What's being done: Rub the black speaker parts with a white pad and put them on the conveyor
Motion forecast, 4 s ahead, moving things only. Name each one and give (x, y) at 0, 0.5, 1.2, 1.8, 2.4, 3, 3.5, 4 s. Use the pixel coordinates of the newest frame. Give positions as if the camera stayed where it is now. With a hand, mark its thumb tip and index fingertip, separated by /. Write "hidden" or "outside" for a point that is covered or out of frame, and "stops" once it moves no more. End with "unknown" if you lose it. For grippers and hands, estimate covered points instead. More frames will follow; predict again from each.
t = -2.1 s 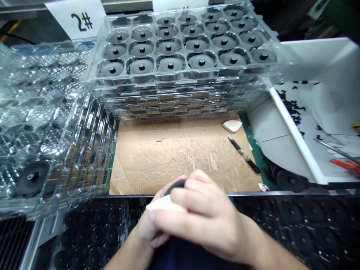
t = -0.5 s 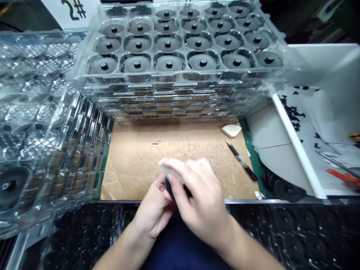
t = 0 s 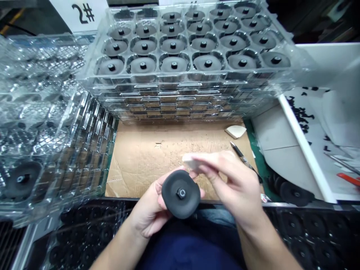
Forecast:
black speaker part: (181, 194) (179, 206) (179, 257) (169, 222) (165, 222) (160, 222) (171, 233) (161, 208)
white wedge pad: (191, 161) (216, 175) (159, 240) (177, 221) (183, 225) (190, 198) (156, 213) (200, 201)
left hand: (179, 202)/(187, 172) (168, 214)/(185, 180) (169, 266)/(187, 205) (159, 242)/(168, 189) (147, 246)/(165, 192) (139, 237)/(163, 190) (156, 238)/(174, 193) (154, 233)/(159, 180)
right hand: (205, 166)/(192, 159) (211, 182)/(202, 169) (192, 257)/(161, 237) (197, 229)/(182, 207) (193, 228)/(174, 218) (194, 197)/(186, 187) (181, 222)/(158, 211) (205, 199)/(197, 185)

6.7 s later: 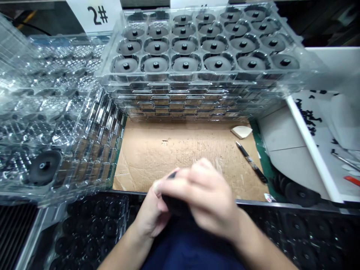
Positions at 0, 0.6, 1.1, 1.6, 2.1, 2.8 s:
black speaker part: hidden (174, 191) (176, 195) (178, 194) (173, 187) (180, 197)
white wedge pad: (162, 184) (181, 185) (181, 214) (191, 167) (193, 170) (193, 170)
right hand: (184, 183)/(167, 182) (196, 187)/(184, 173) (187, 210)/(170, 205) (194, 170)/(188, 161) (206, 193)/(198, 182) (216, 201)/(206, 207)

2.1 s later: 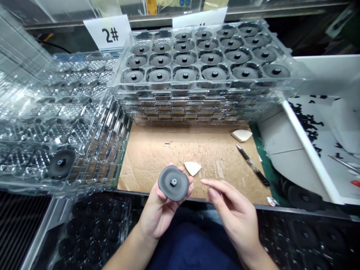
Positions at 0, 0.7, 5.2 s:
black speaker part: (173, 183) (180, 190) (179, 149)
left hand: (163, 189)/(171, 167) (182, 206)/(155, 166) unknown
right hand: (205, 190)/(196, 179) (214, 197)/(205, 205) (170, 153)/(168, 144)

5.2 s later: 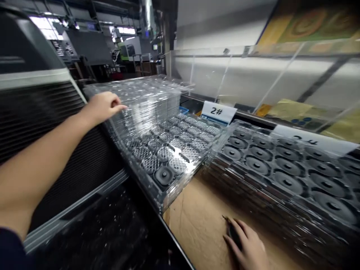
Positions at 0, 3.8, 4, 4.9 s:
black speaker part: (234, 235) (226, 228) (239, 234) outside
clear plastic tray: (141, 89) (115, 223) stops
left hand: (127, 106)/(117, 106) (131, 264)/(142, 262) outside (254, 261)/outside
right hand: (231, 235)/(230, 222) (194, 258)/(189, 242) (234, 240)/(248, 219) outside

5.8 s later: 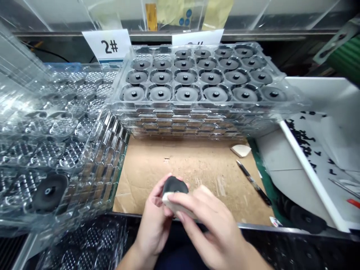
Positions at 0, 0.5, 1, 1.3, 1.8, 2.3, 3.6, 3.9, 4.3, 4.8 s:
black speaker part: (175, 190) (204, 234) (220, 233) (202, 201) (197, 212) (196, 241) (186, 241) (197, 251) (189, 237) (180, 225)
white wedge pad: (175, 204) (221, 225) (189, 212) (209, 199) (219, 194) (190, 248) (202, 207) (211, 211) (166, 229) (197, 195)
left hand: (175, 201)/(172, 177) (188, 248)/(190, 196) (203, 237)/(206, 200) (188, 207)/(192, 183) (188, 217)/(185, 187) (193, 248)/(186, 200) (186, 237)/(190, 207) (190, 245)/(197, 211) unknown
right hand: (183, 211)/(167, 200) (228, 235)/(210, 218) (223, 222)/(200, 215) (213, 192)/(205, 189) (220, 198)/(215, 182) (197, 250)/(181, 240) (207, 201)/(198, 197) (222, 217)/(208, 207) (203, 247)/(179, 237) (203, 198)/(192, 192)

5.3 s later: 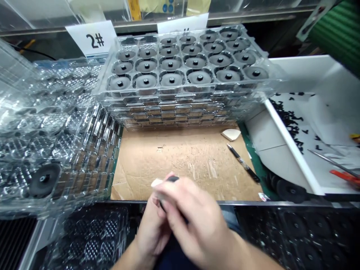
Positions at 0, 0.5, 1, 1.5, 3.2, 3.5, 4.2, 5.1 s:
black speaker part: (170, 191) (177, 198) (179, 200) (179, 195) (184, 188) (167, 166) (156, 171) (165, 182)
white wedge pad: (158, 185) (192, 209) (176, 202) (204, 186) hidden (199, 164) hidden (156, 181)
left hand: (168, 199)/(169, 176) (170, 211)/(174, 177) (183, 203)/(192, 189) (159, 196)/(181, 175) (178, 194)/(189, 174) (159, 173)/(163, 154) (150, 178)/(153, 155) (160, 183)/(167, 168)
right hand: (183, 199)/(168, 187) (196, 211)/(179, 209) (195, 191)/(176, 195) (205, 184)/(200, 179) (193, 175)/(175, 175) (199, 166)/(190, 160) (165, 191)/(159, 196) (168, 189)/(155, 175)

